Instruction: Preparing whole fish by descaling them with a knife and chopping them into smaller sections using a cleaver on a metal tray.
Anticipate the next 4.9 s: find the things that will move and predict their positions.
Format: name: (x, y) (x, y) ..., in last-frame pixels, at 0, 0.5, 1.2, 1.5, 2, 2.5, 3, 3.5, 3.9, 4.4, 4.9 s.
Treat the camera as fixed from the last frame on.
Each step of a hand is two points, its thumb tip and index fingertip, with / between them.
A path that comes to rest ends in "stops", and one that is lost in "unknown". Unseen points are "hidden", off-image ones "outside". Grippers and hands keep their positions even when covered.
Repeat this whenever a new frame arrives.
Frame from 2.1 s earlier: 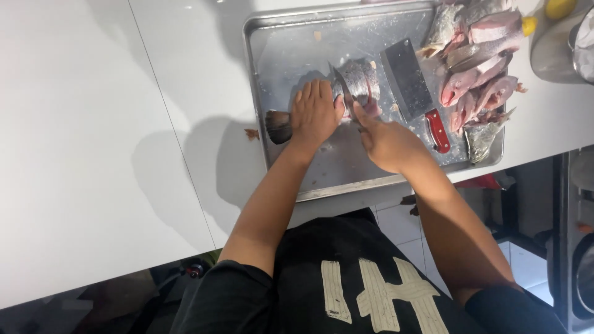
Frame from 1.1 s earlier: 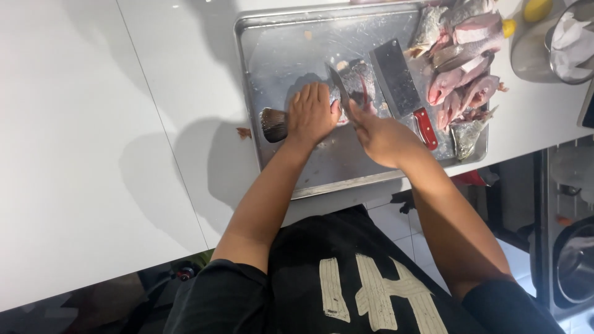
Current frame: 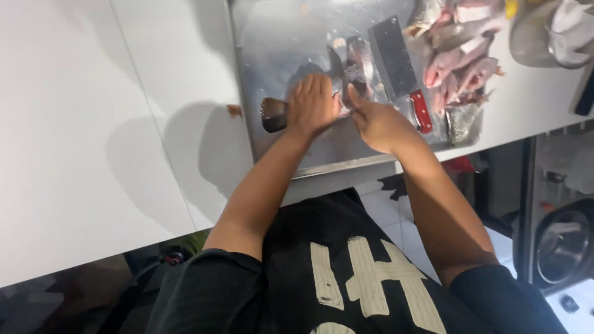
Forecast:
fish body with tail: (316, 100) (315, 98) (320, 102) (318, 96) (316, 93) (315, 93) (316, 94) (314, 93) (314, 92) stops
narrow knife with wooden handle: (343, 87) (351, 110) (360, 110) (367, 111) (332, 106) (328, 107) (329, 107) (326, 106) (326, 104) (323, 79) (332, 110)
left hand: (337, 97)/(328, 87) (335, 101)/(326, 85) (337, 102)/(329, 88) (322, 85)/(311, 70) (312, 90)/(305, 88) (314, 90)/(304, 91) (322, 94)/(306, 84) (317, 92)/(305, 87) (317, 89)/(305, 89) stops
right hand: (353, 114)/(347, 93) (353, 138)/(346, 121) (374, 129)/(363, 117) (377, 153)/(373, 124) (341, 147)/(337, 115) (336, 150)/(333, 117) (336, 149)/(335, 114) (334, 150)/(333, 115) (334, 147)/(332, 113) (330, 119)/(329, 93) (342, 148)/(337, 116)

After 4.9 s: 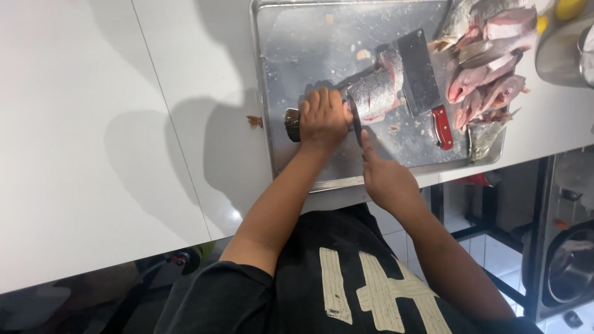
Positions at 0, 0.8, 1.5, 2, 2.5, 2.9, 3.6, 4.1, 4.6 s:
fish body with tail: (343, 105) (348, 99) (349, 100) (345, 99) (339, 107) (339, 110) (334, 101) (326, 103) (326, 103)
narrow knife with wooden handle: (358, 128) (363, 119) (363, 112) (373, 144) (390, 130) (395, 130) (392, 128) (372, 139) (368, 140)
left hand: (347, 106)/(335, 108) (347, 100)/(336, 104) (346, 104)/(338, 107) (342, 103)/(332, 104) (350, 113)/(337, 90) (371, 111)/(356, 85) (368, 111)/(362, 81) (389, 175)/(353, 160) (372, 165)/(360, 163)
right hand: (367, 168)/(363, 133) (375, 153)/(367, 128) (367, 154)/(367, 124) (378, 185)/(379, 147) (392, 168)/(394, 134) (403, 168)/(399, 140) (384, 166)/(386, 130) (429, 139)/(432, 116) (437, 139)/(461, 118)

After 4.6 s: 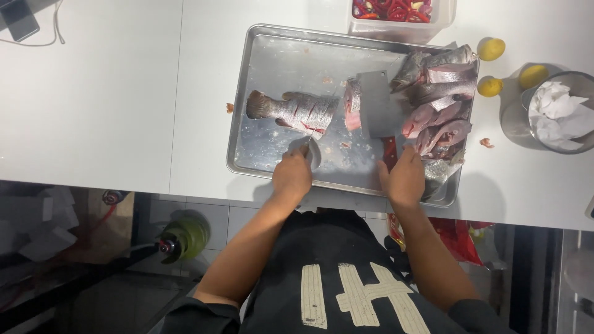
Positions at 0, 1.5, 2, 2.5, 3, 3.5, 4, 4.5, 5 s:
narrow knife with wooden handle: (308, 139) (317, 132) (316, 133) (315, 136) (314, 133) (296, 135) (302, 130) (303, 127) (302, 123)
cleaver with red handle: (381, 117) (352, 76) (322, 109) (325, 100) (339, 89) (343, 85) (344, 93) (342, 96) (346, 73)
left hand: (306, 161)/(300, 159) (309, 173)/(309, 164) (312, 171)/(311, 162) (314, 174)/(314, 166) (306, 170)/(308, 169) (287, 169)/(287, 173) (292, 172)/(295, 171) (296, 170)/(296, 161) (299, 157)/(296, 149)
right hand: (381, 163)/(405, 149) (353, 117)/(365, 129) (340, 142)/(357, 145) (336, 139)/(351, 151) (342, 129)/(353, 140) (341, 131)/(352, 142) (344, 134)/(353, 148) (343, 137)/(354, 148) (342, 119)/(352, 128)

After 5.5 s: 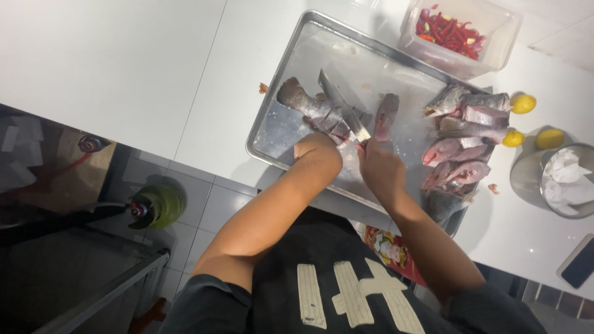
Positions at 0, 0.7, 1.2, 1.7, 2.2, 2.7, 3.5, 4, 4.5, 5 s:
narrow knife with wooden handle: (332, 128) (332, 131) (320, 125) (322, 125) (323, 125) (324, 123) (324, 125) (323, 126) (318, 132) (325, 117)
cleaver with red handle: (347, 111) (367, 109) (373, 113) (370, 114) (368, 104) (351, 97) (353, 100) (423, 138) (399, 139) (399, 139)
left hand: (322, 157)/(318, 153) (315, 166)/(316, 164) (296, 157)/(295, 163) (306, 161)/(305, 160) (304, 167)/(306, 159) (310, 155)/(309, 149) (314, 163)/(312, 154) (316, 152)/(305, 157) (306, 147)/(304, 154) (330, 117)/(331, 102)
right hand: (359, 148)/(370, 154) (365, 145)/(371, 154) (365, 148)/(367, 155) (364, 150)/(368, 158) (367, 141)/(375, 155) (353, 137)/(360, 152) (351, 141)/(362, 151) (401, 162)/(404, 175) (301, 146)/(323, 148) (311, 144)/(321, 133)

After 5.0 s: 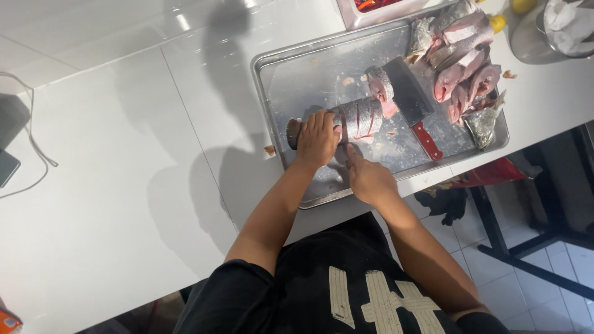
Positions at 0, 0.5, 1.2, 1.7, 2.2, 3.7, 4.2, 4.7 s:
fish body with tail: (339, 123) (339, 118) (345, 113) (350, 116) (349, 116) (349, 113) stops
narrow knife with wooden handle: (345, 137) (342, 128) (349, 123) (355, 132) (357, 137) (382, 111) (375, 112) (370, 114)
left hand: (340, 129)/(332, 117) (342, 124)/(331, 124) (339, 121)/(334, 120) (338, 123)/(335, 120) (336, 120)/(334, 121) (365, 112)/(355, 93) (366, 112)/(361, 91) (367, 110)/(360, 87)
right hand: (354, 169)/(350, 151) (350, 157)/(344, 144) (358, 151)/(352, 143) (361, 165)/(356, 150) (363, 167)/(358, 150) (392, 143)/(388, 130) (386, 144)/(379, 133) (377, 143)/(373, 136)

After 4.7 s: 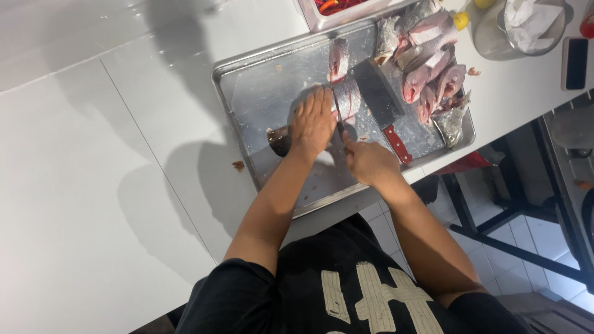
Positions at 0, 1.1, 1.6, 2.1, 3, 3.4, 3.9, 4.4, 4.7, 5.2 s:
narrow knife with wooden handle: (340, 122) (342, 114) (345, 116) (343, 113) (350, 115) (352, 118) (350, 125) (351, 132) stops
left hand: (337, 113)/(328, 91) (332, 102)/(329, 86) (331, 101)/(327, 84) (335, 104)/(325, 84) (335, 109)/(325, 93) (334, 115)/(328, 97) (336, 121)/(331, 103) (337, 123)/(329, 107) (336, 124)/(330, 111) (334, 132)/(328, 118)
right hand: (349, 153)/(344, 144) (347, 146)/(341, 131) (356, 141)/(345, 126) (346, 151)/(343, 129) (366, 144)/(359, 135) (363, 129)/(363, 134) (359, 147)/(351, 143) (355, 167)/(349, 158) (347, 164)/(342, 155) (360, 166)/(352, 155)

